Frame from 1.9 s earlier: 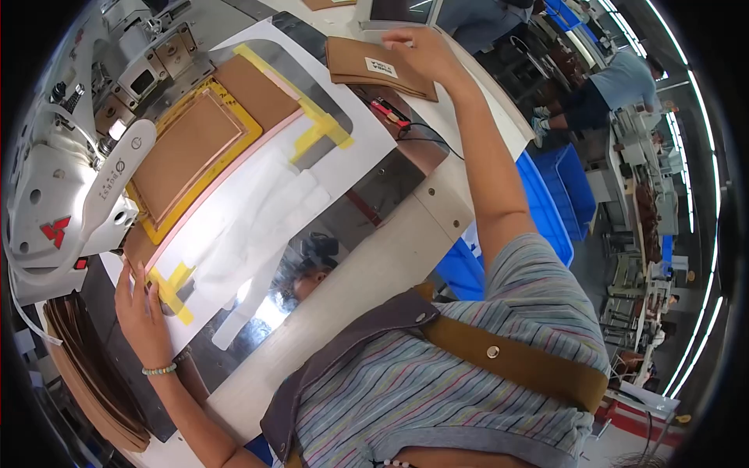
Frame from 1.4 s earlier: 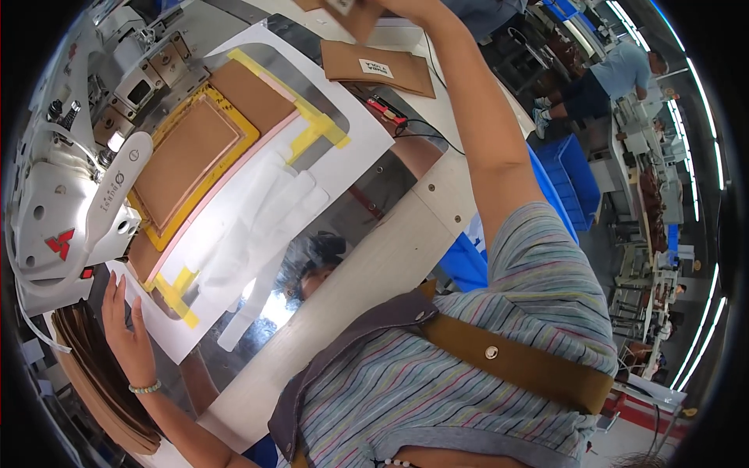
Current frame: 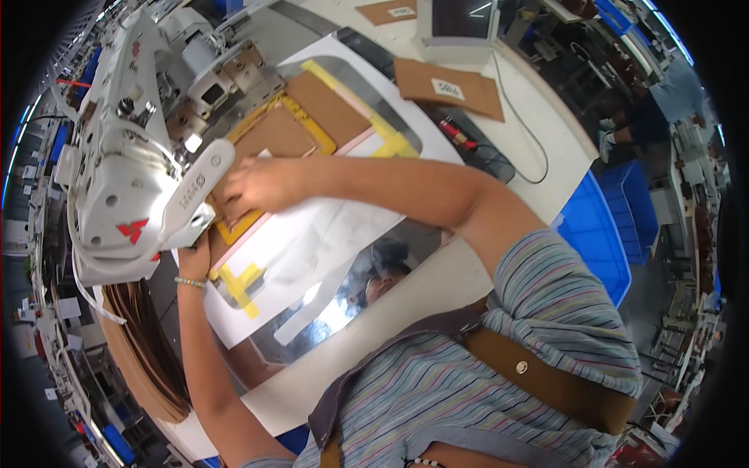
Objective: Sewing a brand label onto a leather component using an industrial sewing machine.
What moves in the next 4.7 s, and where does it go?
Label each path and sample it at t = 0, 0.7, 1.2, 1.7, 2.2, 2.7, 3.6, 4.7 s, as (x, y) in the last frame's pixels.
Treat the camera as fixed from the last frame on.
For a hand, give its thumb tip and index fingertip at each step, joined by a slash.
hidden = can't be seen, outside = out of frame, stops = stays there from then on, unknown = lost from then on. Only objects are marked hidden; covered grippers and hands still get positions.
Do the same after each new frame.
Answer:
small brown leather pocket with brand label: (264, 150) (270, 145) (263, 151) (258, 148) (263, 154) (276, 190) (287, 205) (286, 204)
large brown leather panel: (272, 152) (272, 152) (272, 152) (272, 152) (268, 158) (279, 194) (290, 207) (289, 204)
left hand: (200, 225)/(197, 211) (214, 214)/(211, 199) (201, 212)/(194, 194) (198, 206)/(198, 189) (204, 220)/(199, 205) (186, 242)/(189, 233) (255, 261)/(254, 237) (273, 254)/(268, 216)
right hand: (249, 212)/(235, 225) (254, 202)/(238, 214) (248, 202)/(233, 218) (246, 207)/(232, 218) (236, 193)/(221, 194) (249, 200)/(231, 209) (330, 169)/(311, 157) (333, 176)/(325, 168)

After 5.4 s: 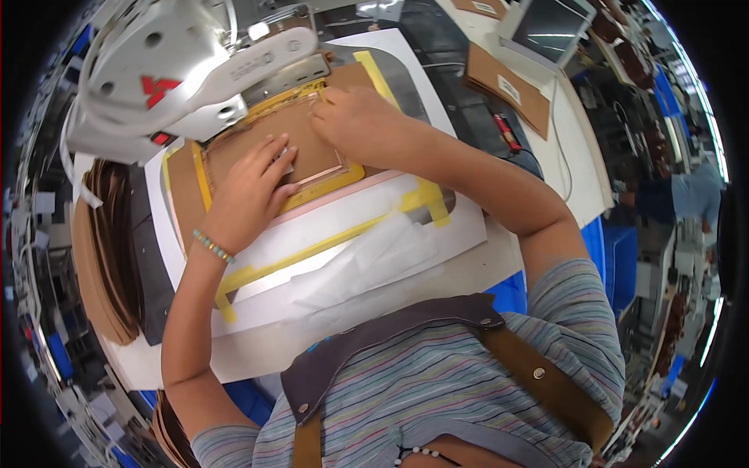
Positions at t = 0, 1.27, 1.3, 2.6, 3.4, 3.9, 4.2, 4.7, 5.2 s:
small brown leather pocket with brand label: (274, 152) (224, 172) (224, 169) (217, 171) (211, 174) (217, 161) (218, 173) (218, 173) hidden
large brown leather panel: (276, 156) (225, 173) (228, 168) (219, 175) (217, 178) (224, 170) (229, 176) (204, 188) (248, 160)
white backing strip: hidden hidden hidden (367, 306) (367, 306) (367, 306) (367, 306) (359, 333) (245, 346)
left hand: (287, 188)/(291, 150) (231, 185)/(235, 157) (229, 187)/(233, 158) (248, 224)/(249, 180) (243, 206)/(241, 175) (220, 207)/(219, 183) (171, 230)/(164, 209) (168, 214)/(157, 198) (202, 195)/(189, 176)
right hand: (333, 139)/(325, 129) (302, 153)/(296, 142) (314, 143)/(306, 133) (285, 195)/(264, 191) (314, 155)/(306, 147) (322, 173)/(303, 156) (359, 280)/(339, 268) (380, 326)/(371, 324) (268, 382)/(250, 386)

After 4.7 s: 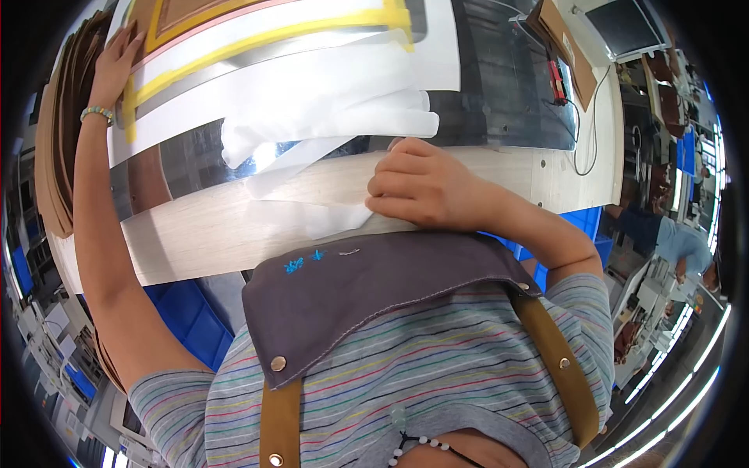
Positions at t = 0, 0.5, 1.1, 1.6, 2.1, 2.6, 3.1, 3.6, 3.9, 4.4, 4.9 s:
small brown leather pocket with brand label: (193, 6) hidden hidden outside hidden (92, 379) (54, 326) stops
large brown leather panel: (193, 14) outside outside outside hidden (94, 383) (54, 330) stops
white backing strip: (345, 216) (141, 128) (358, 47) hidden hidden hidden hidden hidden hidden hidden hidden
left hand: (138, 35)/(133, 21) (190, 6)/outside outside outside unknown
right hand: (389, 207)/(378, 199) (146, 219)/(107, 235) (383, 11)/outside (340, 37)/(333, 12) outside outside outside outside outside outside unknown

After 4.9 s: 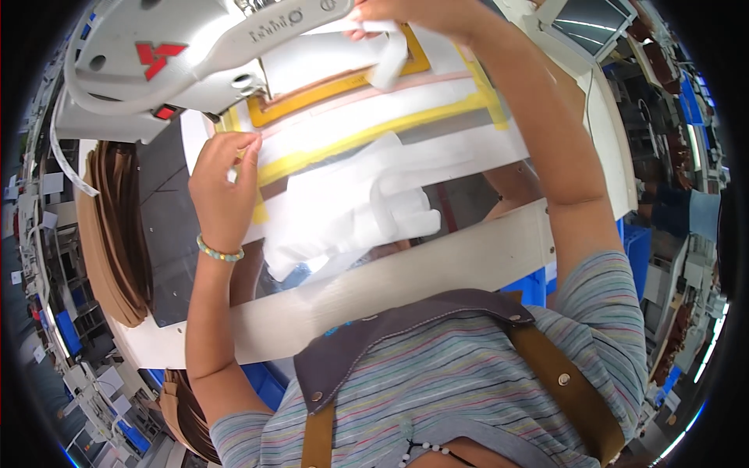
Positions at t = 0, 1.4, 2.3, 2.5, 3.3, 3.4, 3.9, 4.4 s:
white backing strip: (389, 40) (336, 35) (325, 43) (330, 40) hidden hidden hidden hidden
large brown leather panel: hidden hidden hidden hidden (87, 268) (87, 268) (88, 270) (82, 251)
left hand: (255, 146)/(252, 136) (280, 153)/(258, 117) (280, 153)/(258, 120) (282, 149)/(259, 117) (290, 150)/(261, 121) (288, 148)/(260, 117) (94, 234)/(97, 228) (72, 225)/(72, 222)
right hand: (354, 23)/(339, 29) (389, 57)/(390, 57) (393, 56)/(395, 62) (392, 40)/(396, 42) (341, 74)/(301, 72) (362, 62)/(322, 53) (391, 5)/outside (386, 17)/(371, 11)

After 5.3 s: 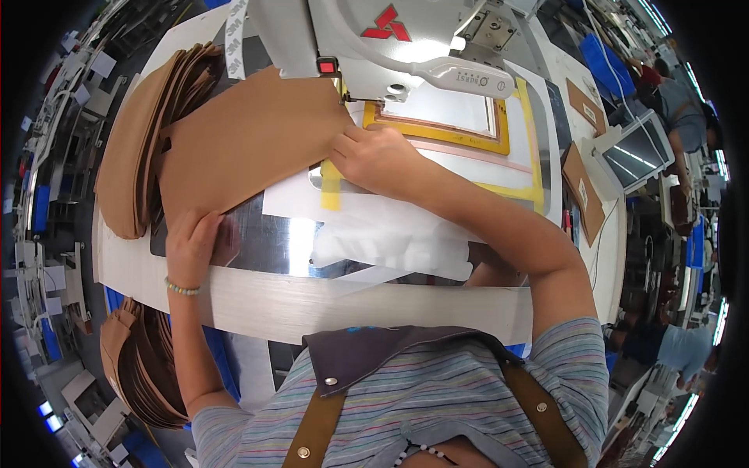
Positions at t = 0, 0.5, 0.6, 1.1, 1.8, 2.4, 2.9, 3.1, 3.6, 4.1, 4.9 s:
large brown leather panel: (252, 138) (298, 120) (337, 117) (457, 114) (450, 110) (442, 109) (451, 112) stops
small brown leather pocket with brand label: (583, 192) (583, 192) (583, 192) (583, 192) (583, 192) (583, 192) (583, 192) (583, 192) (583, 192) (576, 186) (418, 99)
small brown leather pocket with brand label: hidden hidden hidden hidden hidden hidden hidden hidden (575, 185) (571, 189) (518, 129)
left hand: (214, 221)/(213, 212) (196, 185)/(204, 172) (220, 167)/(230, 153) (327, 144)/(348, 131) (316, 151)/(326, 120) (322, 158)/(335, 128) (318, 157)/(328, 127) (319, 156)/(328, 126) (317, 155)/(329, 123) (312, 155)/(325, 124) (355, 102)/(358, 92)
right hand: (350, 163)/(346, 160) (393, 161)/(392, 156) (430, 162)/(429, 159) (527, 172)/(525, 162) (513, 188)/(518, 160) (520, 186)/(524, 160) (514, 187)/(522, 161) (514, 188)/(522, 162) (594, 182)/(595, 171) (576, 179)/(577, 181) (429, 89)/(426, 88)

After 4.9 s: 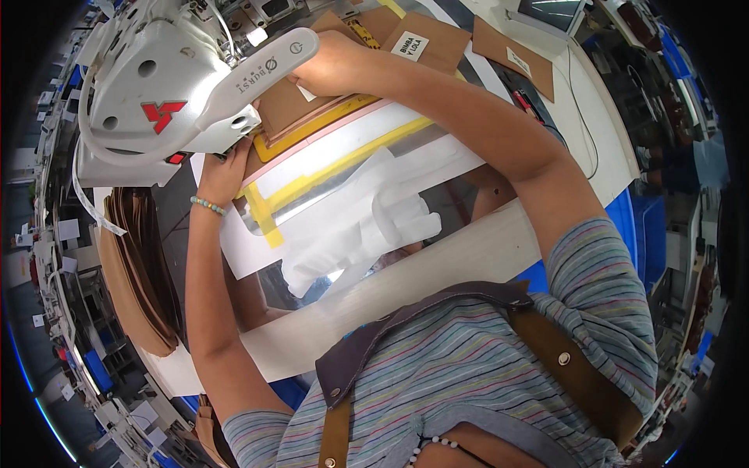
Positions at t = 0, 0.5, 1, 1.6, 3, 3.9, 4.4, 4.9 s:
large brown leather panel: (314, 103) (314, 103) (314, 103) (314, 103) (314, 103) (327, 99) (337, 131) (350, 141)
small brown leather pocket with brand label: (302, 90) (314, 82) (313, 86) (312, 82) (306, 82) (317, 97) (326, 127) (340, 135)
small brown leather pocket with brand label: (412, 47) (410, 51) (502, 15) (520, 60) stops
left hand: (249, 136)/(250, 124) (260, 131)/(264, 105) (258, 132)/(263, 107) (255, 130)/(260, 111) (227, 144)/(222, 125) (226, 144)/(223, 131) (224, 183)/(220, 165) (253, 201)/(259, 178)
right hand: (302, 76)/(300, 77) (422, 24)/(430, 14) outside (310, 117)/(286, 126) (295, 122)/(274, 134) (289, 111)/(270, 116) (294, 130)/(276, 137) (377, 93)/(356, 86)

